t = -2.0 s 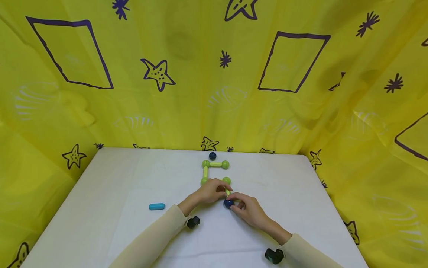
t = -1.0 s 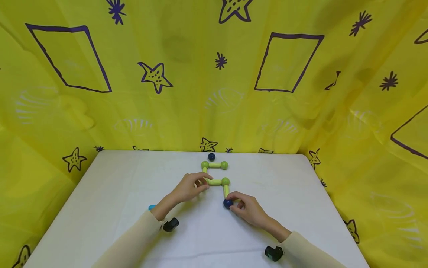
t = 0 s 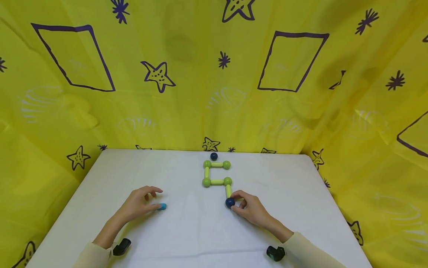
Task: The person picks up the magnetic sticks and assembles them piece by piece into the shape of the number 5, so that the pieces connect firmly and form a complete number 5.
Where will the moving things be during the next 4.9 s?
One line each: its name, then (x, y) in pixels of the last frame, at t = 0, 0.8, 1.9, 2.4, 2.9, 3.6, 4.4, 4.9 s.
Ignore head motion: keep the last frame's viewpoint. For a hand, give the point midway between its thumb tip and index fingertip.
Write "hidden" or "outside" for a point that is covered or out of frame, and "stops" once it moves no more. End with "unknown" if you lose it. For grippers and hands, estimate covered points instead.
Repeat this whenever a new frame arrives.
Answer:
light blue magnetic stick: (159, 206) (159, 205) (172, 202) (194, 200) (210, 201) (218, 203) stops
left hand: (164, 200) (163, 207) (176, 205) (198, 202) (215, 204) (223, 205) (224, 203) (221, 177)

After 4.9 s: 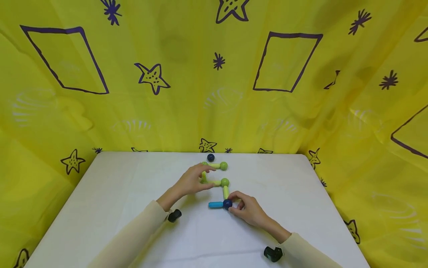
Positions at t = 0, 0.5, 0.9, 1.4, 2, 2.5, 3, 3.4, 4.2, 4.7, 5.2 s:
dark blue magnetic ball: (211, 158) (211, 158) (211, 158) (211, 157) (211, 156) (210, 152) (206, 158) (197, 177) (199, 201) (199, 198) (202, 199)
left hand: (218, 178) (215, 155) (214, 152) (216, 155) (215, 157) (214, 154) (210, 159) (201, 179) (203, 203) (203, 201) (207, 200)

